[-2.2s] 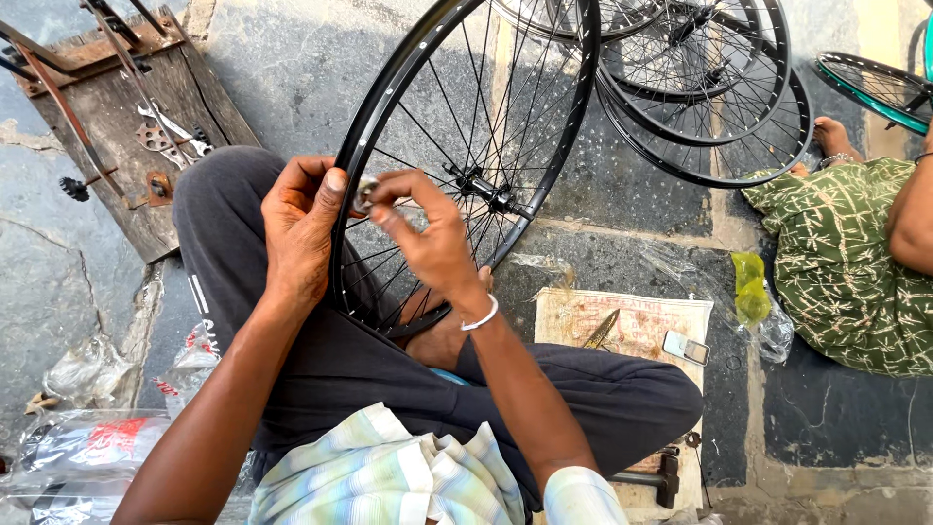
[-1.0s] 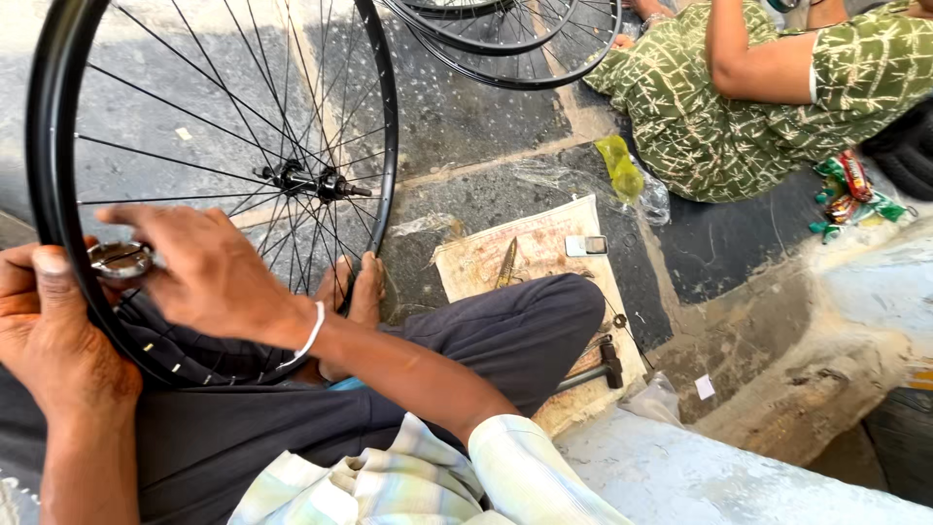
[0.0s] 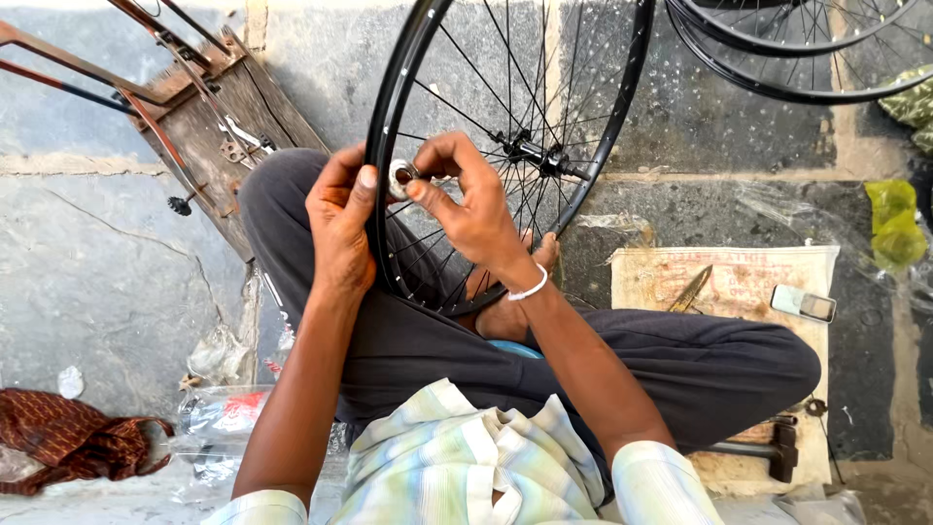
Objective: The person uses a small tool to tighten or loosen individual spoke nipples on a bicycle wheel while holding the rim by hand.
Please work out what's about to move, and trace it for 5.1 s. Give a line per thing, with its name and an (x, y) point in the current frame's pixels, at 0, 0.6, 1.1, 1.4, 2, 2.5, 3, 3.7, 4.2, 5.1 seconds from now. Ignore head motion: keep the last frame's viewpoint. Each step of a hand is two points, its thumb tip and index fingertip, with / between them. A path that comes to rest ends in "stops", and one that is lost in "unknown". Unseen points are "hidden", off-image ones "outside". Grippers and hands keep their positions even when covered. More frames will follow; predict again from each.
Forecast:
round metal spoke wrench: (402, 178) (399, 177) (399, 187) (390, 190) (397, 180) (404, 182) (394, 175) (426, 190) (393, 188) (392, 177)
left hand: (367, 175)/(375, 156) (361, 173)/(392, 182) (365, 174)/(386, 172) (361, 170)/(375, 162) (358, 167)/(373, 163) (362, 169)/(376, 183) (357, 156)/(375, 181) (367, 176)/(378, 164) (360, 181)/(375, 180) (354, 162)/(380, 164)
right hand: (406, 192)/(420, 174) (407, 189)/(411, 154) (395, 203)/(405, 187) (398, 187)/(405, 175) (407, 180)/(408, 163) (380, 207)/(379, 163) (392, 189)/(403, 168) (418, 206)/(428, 170) (389, 205)/(402, 177) (387, 200)/(398, 155)

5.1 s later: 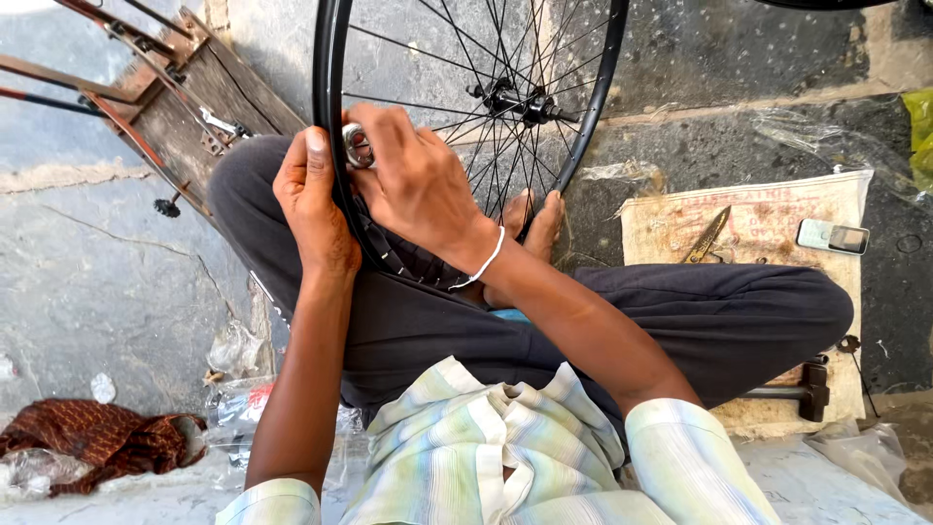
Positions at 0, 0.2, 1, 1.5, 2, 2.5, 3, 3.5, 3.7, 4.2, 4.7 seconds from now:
black spoked bicycle wheel: (484, 93) (489, 92) (488, 96) (478, 90) (490, 94) (491, 91) (485, 98) (487, 97) (489, 97) (504, 94) (482, 87)
round metal spoke wrench: (356, 144) (363, 143) (361, 144) (356, 142) (368, 138) (364, 138) (368, 149) (374, 139) (378, 140) (393, 141) (398, 168)
left hand: (313, 132)/(345, 131) (313, 137)/(339, 143) (318, 134)/(341, 152) (303, 134)/(340, 135) (326, 140)/(359, 135) (319, 129)/(348, 136) (318, 132)/(346, 152) (330, 136)/(360, 138) (333, 139)/(349, 154) (331, 104)/(363, 118) (328, 157)/(342, 134)
right hand: (357, 170)/(356, 118) (370, 178)/(363, 126) (373, 161)/(374, 127) (382, 166)/(373, 123) (376, 165)/(371, 129) (381, 160)/(380, 131) (379, 145)/(381, 130) (376, 164)/(373, 104) (368, 167)/(366, 119) (394, 150)/(405, 132) (403, 180)/(401, 149)

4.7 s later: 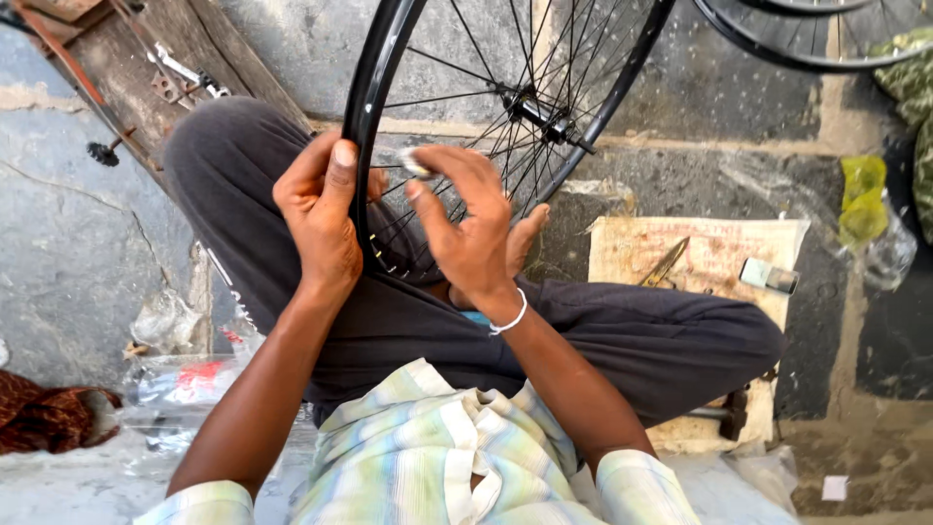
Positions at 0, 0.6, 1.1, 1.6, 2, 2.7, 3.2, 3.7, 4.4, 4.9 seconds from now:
round metal spoke wrench: (414, 162) (383, 147) (377, 143) (377, 154) (394, 157) (386, 154) (374, 150) (373, 144) (384, 154) (378, 143)
left hand: (345, 138)/(360, 114) (335, 126)/(346, 131) (336, 128)/(349, 140) (339, 127)/(352, 140) (352, 137)/(367, 147) (346, 136)/(377, 143) (339, 114)/(370, 141) (339, 127)/(371, 137) (349, 132)/(376, 140) (346, 123)/(370, 140)
right hand: (416, 176)/(421, 143) (376, 165)/(381, 120) (374, 175)/(387, 153) (389, 173)/(398, 155) (383, 172)/(382, 133) (380, 174)/(392, 147) (379, 161)/(390, 143) (375, 165)/(384, 146) (381, 183)/(392, 178) (375, 164)/(384, 138)

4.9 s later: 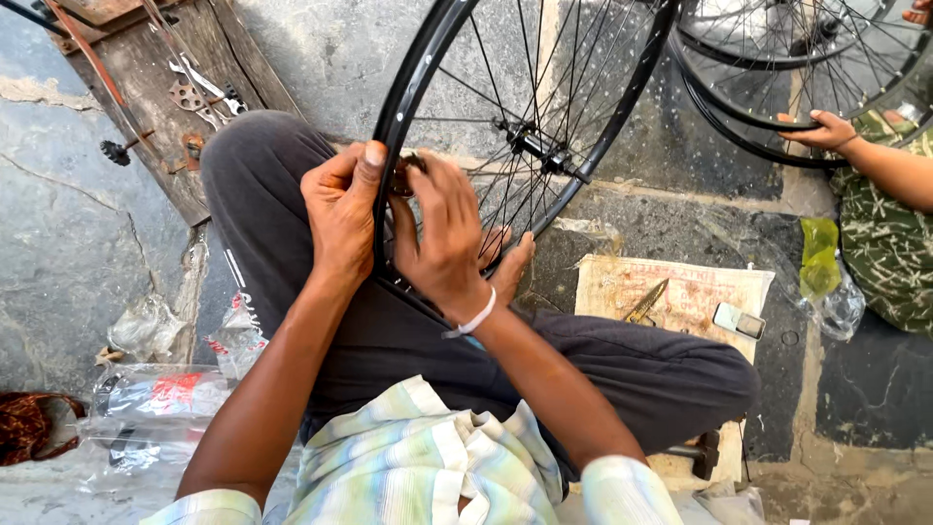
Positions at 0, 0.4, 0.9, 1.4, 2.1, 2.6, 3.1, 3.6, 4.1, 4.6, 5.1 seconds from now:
black spoked bicycle wheel: (528, 134) (531, 138) (526, 144) (531, 144) (524, 148) (528, 147) (520, 150) (515, 153) (525, 146) stops
left hand: (378, 152)/(394, 169) (380, 152)/(393, 174) (371, 153)/(394, 172) (375, 151)/(391, 166) (378, 143)/(389, 166) (373, 149)/(389, 168) (368, 152)/(381, 179) (365, 153)/(386, 173) (367, 160)/(398, 167) (364, 147)/(384, 177) (365, 157)/(376, 125)
right hand: (400, 191)/(415, 168) (410, 182)/(420, 164) (404, 196)/(406, 175) (405, 191)/(418, 174) (405, 181)/(421, 165) (412, 176)/(412, 162) (398, 194)/(403, 160) (403, 200)/(413, 152) (406, 203)/(417, 175) (406, 183)/(411, 164) (405, 206)/(377, 162)

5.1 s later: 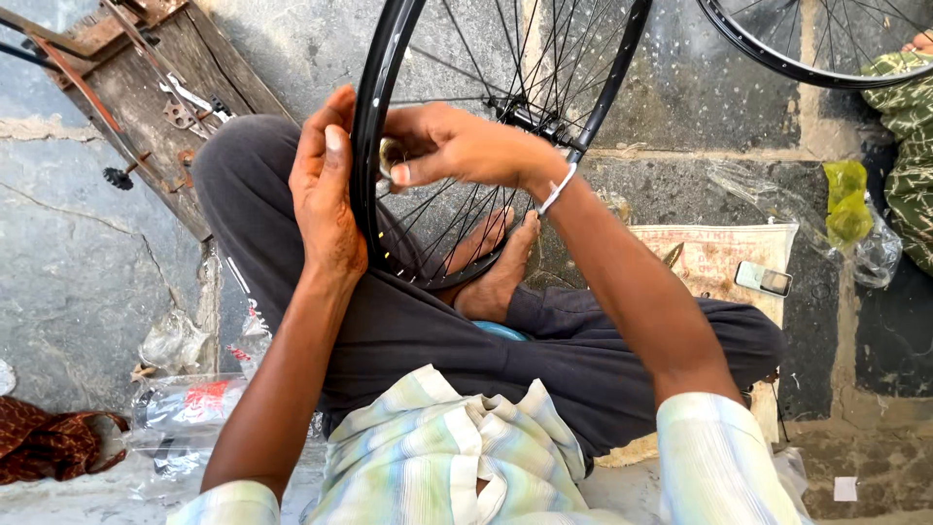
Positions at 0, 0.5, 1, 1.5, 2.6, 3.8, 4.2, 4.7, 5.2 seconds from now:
black spoked bicycle wheel: (510, 105) (504, 100) (509, 108) (511, 109) (514, 117) (504, 133) (505, 121) (520, 118) (531, 119)
round metal spoke wrench: (389, 156) (405, 147) (390, 158) (444, 121) (377, 118) (461, 146) (396, 155) (397, 154) (404, 162)
left hand: (335, 134)/(346, 98) (328, 128)/(358, 119) (334, 133)/(360, 147) (353, 91)/(363, 72) (347, 100)/(354, 107) (378, 74)/(377, 127) (355, 135)/(364, 148) (367, 128)/(372, 167) (376, 133)/(390, 152)
right hand: (384, 181)/(351, 138) (408, 151)/(421, 125) (383, 165)/(391, 138) (436, 146)/(449, 121) (383, 144)/(391, 106) (438, 157)/(459, 136) (392, 188)/(376, 125) (387, 173)/(402, 147) (405, 171)/(417, 155)

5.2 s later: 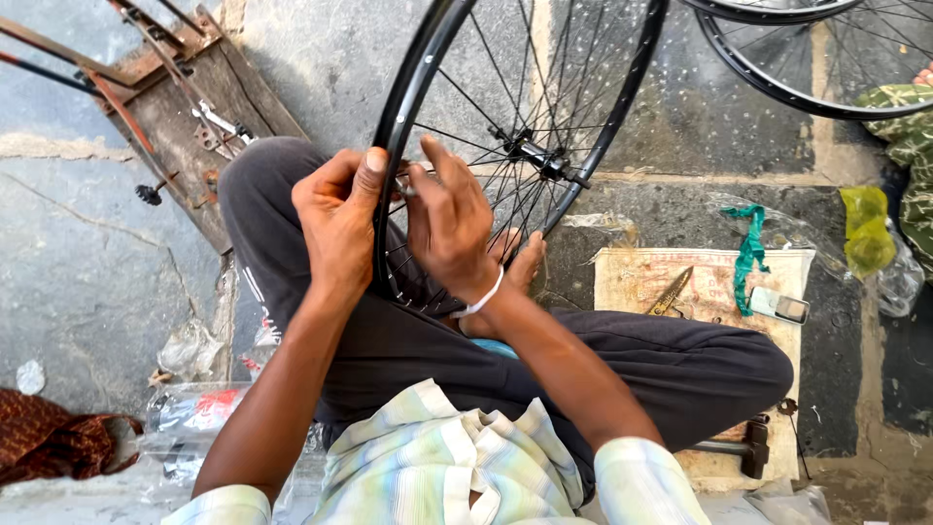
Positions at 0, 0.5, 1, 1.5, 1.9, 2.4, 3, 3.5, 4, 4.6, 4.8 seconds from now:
round metal spoke wrench: (404, 178) (425, 168) (406, 167) (412, 173) (454, 160) (407, 190) (406, 181) (435, 158) (410, 172) (403, 164) (413, 141)
left hand: (380, 151)/(393, 170) (373, 99)/(392, 151) (372, 160)/(378, 169) (364, 146)/(398, 158) (376, 143)/(395, 178) (379, 167)/(399, 174) (375, 149)/(389, 170) (380, 151)/(383, 175) (383, 152)/(403, 155) (378, 139)/(389, 160) (356, 71)/(383, 125)
right hand: (406, 187)/(415, 172) (422, 189)/(425, 171) (413, 214)/(406, 149) (399, 201)/(414, 177) (441, 181)/(454, 153) (403, 204)/(419, 182) (403, 190)/(413, 165) (430, 178)/(436, 144) (405, 186)/(422, 172) (395, 173)/(413, 147) (409, 171)/(421, 158)

